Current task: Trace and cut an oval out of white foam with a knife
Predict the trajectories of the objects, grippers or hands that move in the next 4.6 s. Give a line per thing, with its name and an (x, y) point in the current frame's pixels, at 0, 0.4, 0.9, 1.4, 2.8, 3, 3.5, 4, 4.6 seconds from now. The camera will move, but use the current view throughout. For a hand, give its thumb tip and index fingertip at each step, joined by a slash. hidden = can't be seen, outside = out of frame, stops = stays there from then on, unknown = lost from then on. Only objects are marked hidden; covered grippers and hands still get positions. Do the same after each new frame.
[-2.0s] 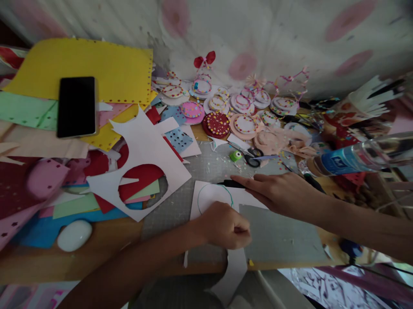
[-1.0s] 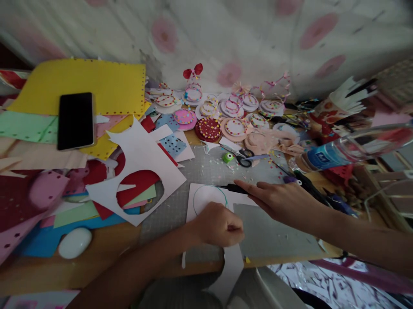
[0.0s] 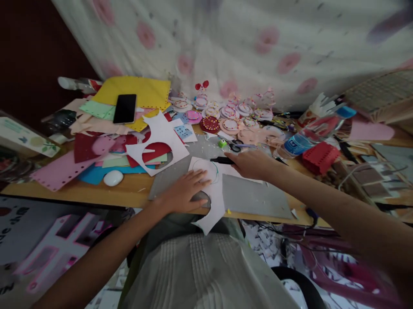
black utility knife: (227, 160) (225, 161) (225, 164) (228, 169) (226, 184) (227, 185) (243, 180) (223, 187) (226, 186)
left hand: (205, 203)/(211, 183) (212, 193)/(213, 180) (213, 184)/(199, 160) (213, 183)/(199, 160) (216, 186)/(198, 160) (216, 186)/(198, 160) (210, 200)/(200, 161) stops
right hand: (233, 164)/(226, 153) (234, 163)/(217, 156) (234, 166)/(219, 157) (236, 174)/(223, 162) (234, 195)/(227, 178) (234, 196)/(227, 179) (249, 184)/(242, 169) (228, 190)/(218, 182) (231, 187)/(220, 181)

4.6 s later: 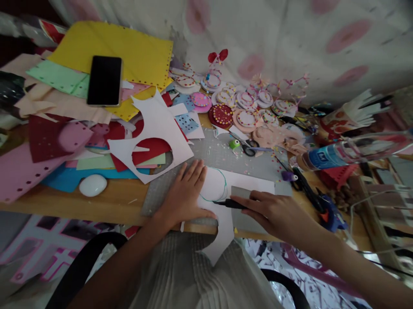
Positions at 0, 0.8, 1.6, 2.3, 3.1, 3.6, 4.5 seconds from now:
black utility knife: (237, 204) (237, 190) (237, 181) (234, 175) (244, 163) (234, 214) (216, 210)
right hand: (245, 207)/(230, 195) (248, 188)/(230, 185) (243, 176)/(229, 178) (239, 171)/(228, 173) (250, 163)/(239, 160) (246, 228)/(231, 200) (228, 228)/(213, 200)

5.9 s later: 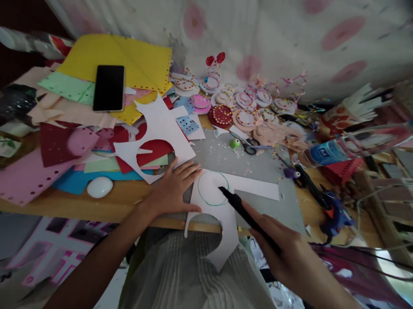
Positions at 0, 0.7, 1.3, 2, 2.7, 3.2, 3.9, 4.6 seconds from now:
black utility knife: (246, 215) (216, 214) (216, 214) (216, 212) (248, 207) (228, 205) (221, 205) (231, 204)
white foam sheet with green oval outline: (221, 202) (221, 202) (221, 202) (221, 202) (221, 202) (229, 191) stops
left hand: (204, 214)/(205, 171) (205, 212)/(202, 170) (206, 211)/(202, 170) (203, 211)/(201, 170) (199, 225)/(203, 172) (213, 211)/(204, 170) stops
right hand: (257, 229)/(243, 200) (224, 227)/(213, 198) (226, 228)/(213, 198) (235, 240)/(216, 206) (256, 218)/(243, 194) (237, 216)/(224, 192) (232, 219)/(219, 193) (254, 223)/(232, 201)

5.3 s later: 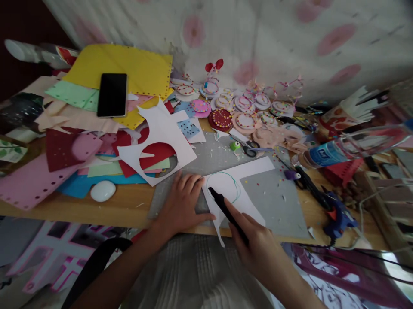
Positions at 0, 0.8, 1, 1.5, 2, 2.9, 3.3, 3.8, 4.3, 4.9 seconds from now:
black utility knife: (228, 214) (225, 214) (236, 215) (240, 219) (261, 180) (256, 175) (257, 176) (255, 175) (254, 177) (252, 176)
small white foam offcut: hidden hidden hidden hidden hidden (211, 189) (210, 187) (209, 187) (205, 182) (188, 156)
left hand: (217, 214)/(206, 180) (220, 221)/(205, 178) (218, 222)/(206, 179) (219, 223)/(210, 180) (218, 196)/(211, 179) (215, 181)/(212, 185) (219, 190)/(214, 188) (216, 189)/(214, 186) (207, 184)/(207, 182) (193, 163)/(187, 152)
right hand: (236, 225)/(224, 197) (235, 231)/(224, 202) (240, 226)/(227, 204) (256, 235)/(235, 206) (262, 196)/(265, 177) (255, 197)/(247, 178) (255, 198)/(248, 177) (255, 197)/(247, 178) (255, 197)/(245, 181) (254, 197)/(245, 182)

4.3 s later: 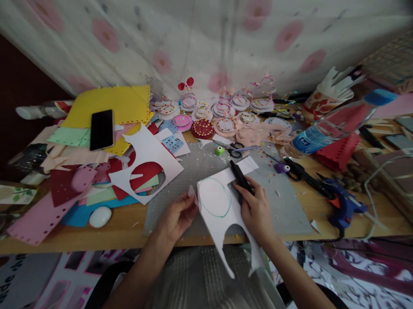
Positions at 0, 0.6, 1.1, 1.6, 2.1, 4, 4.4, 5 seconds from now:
black utility knife: (241, 179) (239, 178) (241, 179) (258, 179) (259, 177) (262, 192) (268, 172) (243, 199)
white foam sheet with green oval outline: (223, 209) (219, 207) (220, 206) (221, 206) (225, 196) (201, 236) (203, 223) (212, 210)
small white foam offcut: (192, 193) (170, 171) (174, 174) stops
left hand: (194, 195)/(194, 192) (174, 178)/(169, 168) unknown
right hand: (246, 199)/(233, 185) (245, 199)/(234, 185) (244, 197)/(234, 185) (258, 201)/(251, 186) (252, 200)/(240, 193) (242, 168)/(250, 170) (267, 180)/(265, 174) (247, 208)/(240, 193)

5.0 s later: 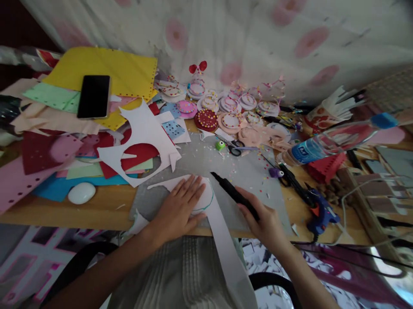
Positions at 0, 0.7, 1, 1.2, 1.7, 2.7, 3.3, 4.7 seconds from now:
black utility knife: (237, 196) (226, 192) (228, 192) (229, 191) (230, 191) (233, 192) (226, 187) (239, 187)
right hand: (240, 205)/(235, 190) (235, 206)/(224, 191) (237, 204)/(225, 190) (239, 203)/(226, 190) (241, 205)/(227, 191) (239, 201)/(228, 182) (232, 192)/(219, 179) (245, 195)/(232, 180)

